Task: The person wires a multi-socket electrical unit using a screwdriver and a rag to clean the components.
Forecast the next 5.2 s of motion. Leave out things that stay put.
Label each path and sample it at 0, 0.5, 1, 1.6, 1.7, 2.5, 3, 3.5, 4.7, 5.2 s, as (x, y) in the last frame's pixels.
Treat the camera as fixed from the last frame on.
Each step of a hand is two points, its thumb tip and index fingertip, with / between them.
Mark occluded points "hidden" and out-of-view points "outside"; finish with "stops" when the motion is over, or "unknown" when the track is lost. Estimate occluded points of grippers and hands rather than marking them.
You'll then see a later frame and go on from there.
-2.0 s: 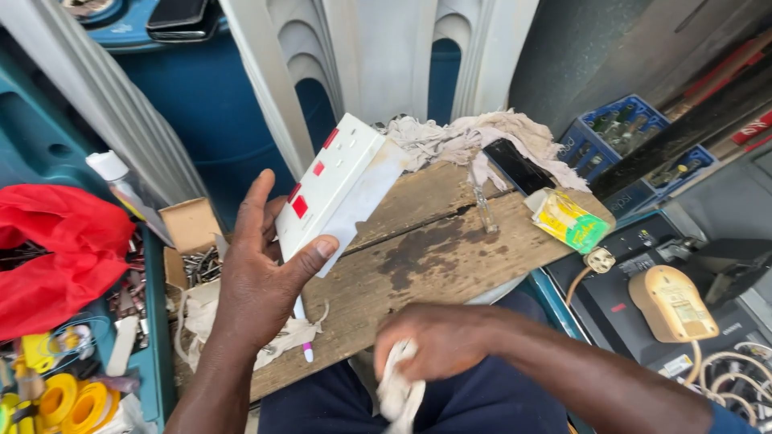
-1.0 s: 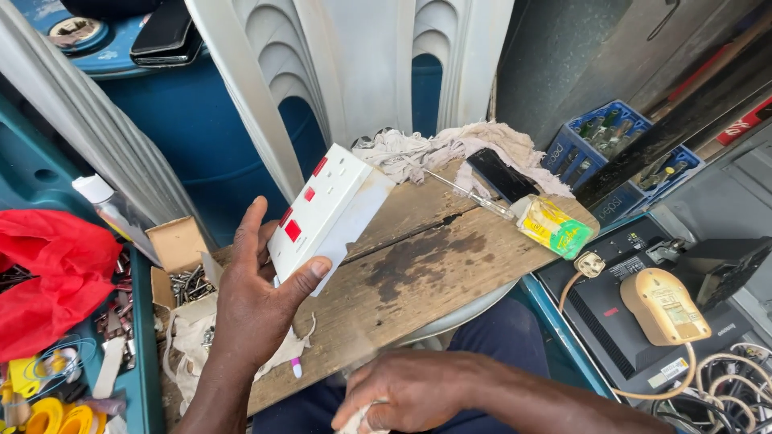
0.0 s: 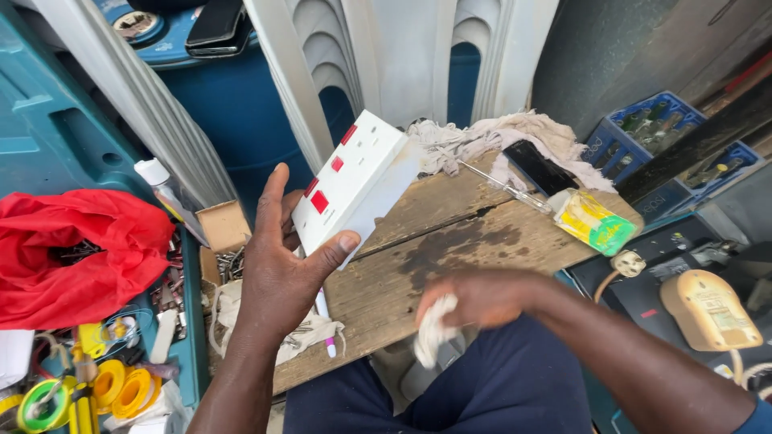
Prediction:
white socket unit with red switches: (356, 187) (458, 263) (441, 276) (438, 274) (440, 262) (441, 259) (441, 260) (444, 261) (434, 257) (439, 258)
small stained white rag: (434, 329) (552, 293) (536, 231) (515, 268) (529, 242) (495, 290) (520, 272) (520, 284) (525, 249) (529, 231)
left hand: (350, 234)/(279, 166) (452, 312)/(414, 226) (436, 321)/(387, 240) (441, 316)/(381, 239) (448, 301)/(384, 237) (442, 303)/(398, 244) (440, 302)/(399, 245) (451, 307)/(400, 242) (420, 275)/(395, 245) (417, 273)/(396, 246)
right hand: (441, 325)/(419, 325) (534, 293)/(520, 283) (517, 225)/(511, 206) (498, 266)/(490, 249) (506, 231)/(513, 216) (457, 289)/(462, 280) (487, 266)/(491, 256) (501, 272)/(490, 264) (486, 242)/(490, 228) (509, 217)/(507, 212)

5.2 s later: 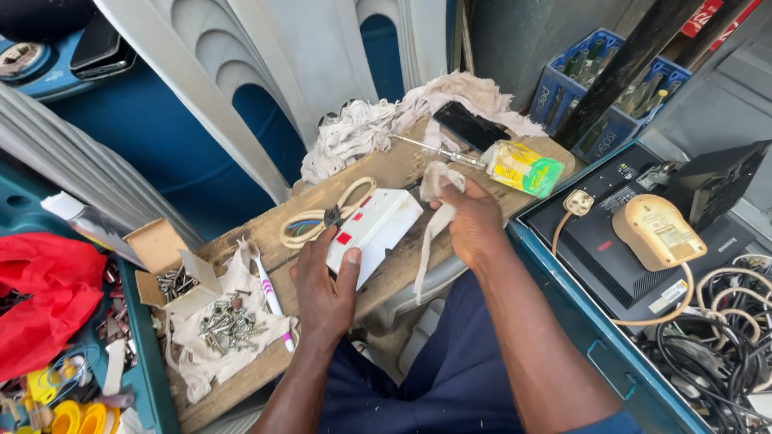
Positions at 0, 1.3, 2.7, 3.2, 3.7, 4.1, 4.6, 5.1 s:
white socket unit with red switches: (375, 234) (377, 241) (367, 247) (367, 247) (367, 247) (369, 241) (375, 247) (367, 258)
small stained white rag: (439, 189) (415, 194) (415, 194) (415, 194) (415, 194) (415, 194) (390, 189) (367, 217)
clear-handled screwdriver: (442, 152) (412, 138) (404, 192) (401, 193) (411, 175) (446, 158) (415, 165) (378, 195)
left hand: (353, 253)/(334, 231) (381, 280)/(320, 225) (305, 229)/(293, 213) (278, 244)/(262, 198) (343, 260)/(310, 247) (373, 287)/(315, 236) (362, 294)/(330, 241) (351, 283)/(326, 248)
right hand: (442, 181)/(441, 176) (428, 168)/(438, 153) (409, 205)/(422, 203) (407, 204)/(419, 203) (426, 200)/(430, 196) (427, 186)/(447, 181) (410, 190)/(411, 186) (379, 219)/(401, 210)

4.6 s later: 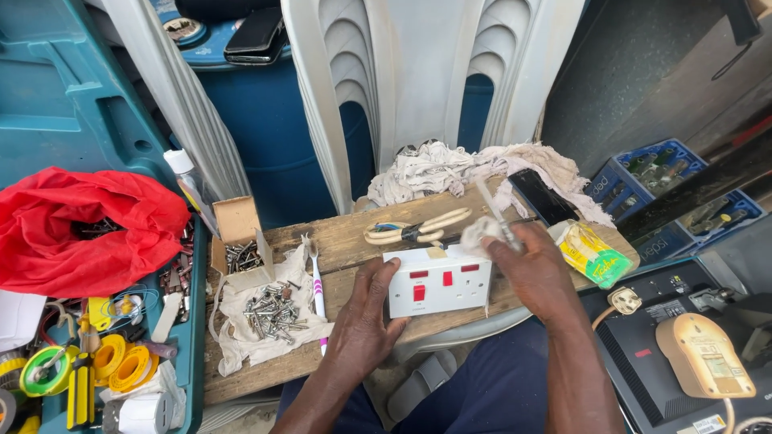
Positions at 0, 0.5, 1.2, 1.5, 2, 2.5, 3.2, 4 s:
small stained white rag: (482, 234) (456, 253) (488, 272) (488, 272) (488, 272) (488, 272) (388, 283) (391, 293)
clear-handled screwdriver: (498, 217) (452, 234) (522, 216) (503, 232) (489, 239) (505, 241) (395, 267) (457, 266)
left hand: (407, 322)/(397, 262) (406, 308)/(388, 268) (399, 301)/(374, 258) (388, 288)/(367, 258) (402, 293)/(369, 245) (417, 318)/(373, 252) (424, 313)/(383, 264) (427, 320)/(384, 259)
right hand: (489, 239)/(486, 235) (449, 256)/(468, 254) (513, 237)/(529, 245) (494, 244)/(509, 250) (481, 262)/(495, 263) (504, 272)/(515, 270) (410, 289)/(420, 283) (440, 299)/(449, 287)

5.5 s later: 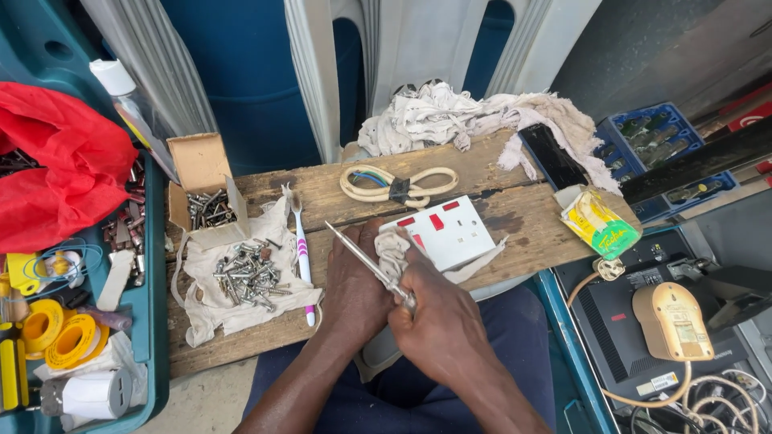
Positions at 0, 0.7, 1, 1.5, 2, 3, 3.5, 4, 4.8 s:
small stained white rag: (393, 253) (399, 277) (392, 260) (392, 251) (390, 255) (388, 266) (416, 266) (406, 249) (404, 239)
clear-handled screwdriver: (374, 268) (385, 289) (369, 284) (371, 272) (369, 275) (367, 295) (399, 283) (399, 263) (400, 244)
left hand: (400, 263)/(377, 220) (397, 262)/(378, 220) (394, 264)/(376, 221) (398, 266)/(392, 222) (398, 263)/(396, 231) (397, 264)/(381, 222) (403, 264)/(385, 224) (415, 284)/(382, 220) (414, 283)/(377, 229)
right hand: (399, 310)/(408, 300) (411, 333)/(417, 328) (403, 326)/(412, 322) (398, 308)/(415, 310) (397, 318)/(411, 317) (399, 333)/(411, 332) (427, 323)/(445, 325) (421, 302)/(442, 306) (422, 283)/(431, 281)

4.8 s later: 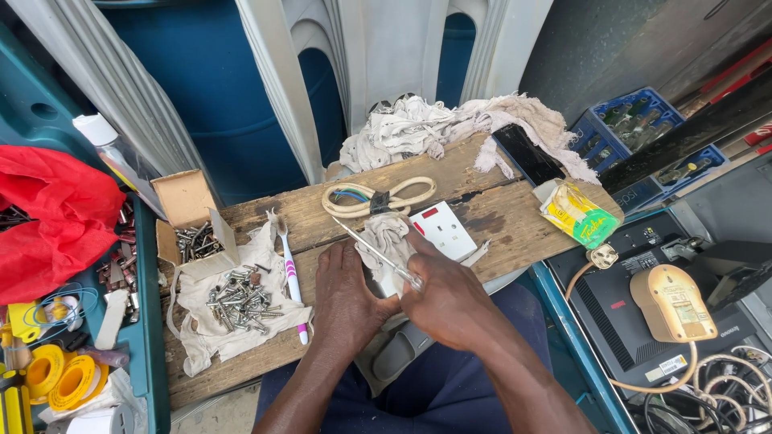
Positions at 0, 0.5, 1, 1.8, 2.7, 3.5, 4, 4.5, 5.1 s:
white socket unit with red switches: (428, 239) (410, 249) (416, 241) (421, 242) (419, 239) (419, 239) (421, 238) (420, 239) (424, 245)
small stained white rag: (386, 250) (441, 255) (416, 263) (416, 280) stops
clear-handled screwdriver: (380, 256) (443, 273) (428, 268) (522, 187) (507, 194) (501, 201) stops
right hand: (405, 291)/(414, 288) (450, 313)/(456, 317) (448, 298)/(453, 295) (530, 220)/(535, 194) (522, 175)/(512, 174) (506, 180)/(494, 192) (500, 192)/(488, 196) (493, 183)/(496, 182) (490, 187)/(487, 192)

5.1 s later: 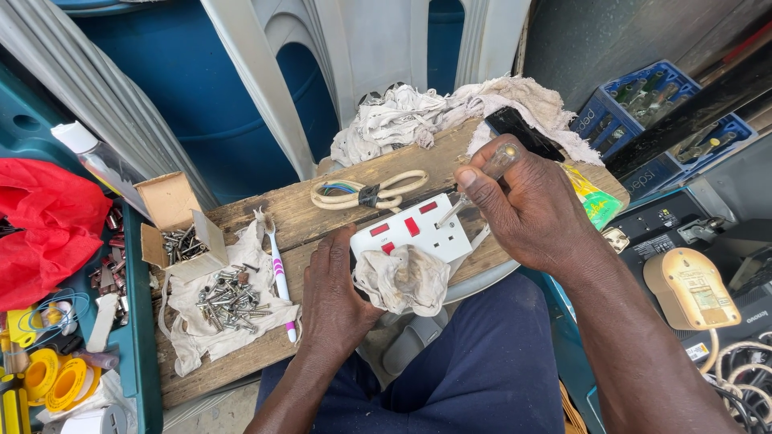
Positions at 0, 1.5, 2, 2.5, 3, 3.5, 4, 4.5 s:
white socket unit with red switches: (411, 237) (409, 235) (408, 234) (407, 235) (393, 241) (385, 247) (387, 248) (372, 255)
small stained white rag: (403, 278) (403, 278) (403, 278) (403, 278) (437, 249) (444, 226) (405, 241) (405, 241)
clear-handled screwdriver: (475, 188) (488, 194) (520, 176) (483, 241) (439, 220) (476, 172) (468, 149) (348, 222)
left hand: (399, 288)/(353, 227) (393, 286)/(351, 225) (403, 288)/(350, 223) (398, 288)/(346, 224) (393, 286)/(339, 223) (376, 297)/(330, 228) (376, 292)/(322, 224) (382, 290)/(331, 224)
right hand: (466, 174)/(467, 179) (486, 186)/(476, 182) (529, 137)/(518, 144) (450, 173)/(448, 198) (435, 229)/(443, 214) (468, 179)/(474, 179) (447, 150)/(446, 160) (342, 205)/(356, 147)

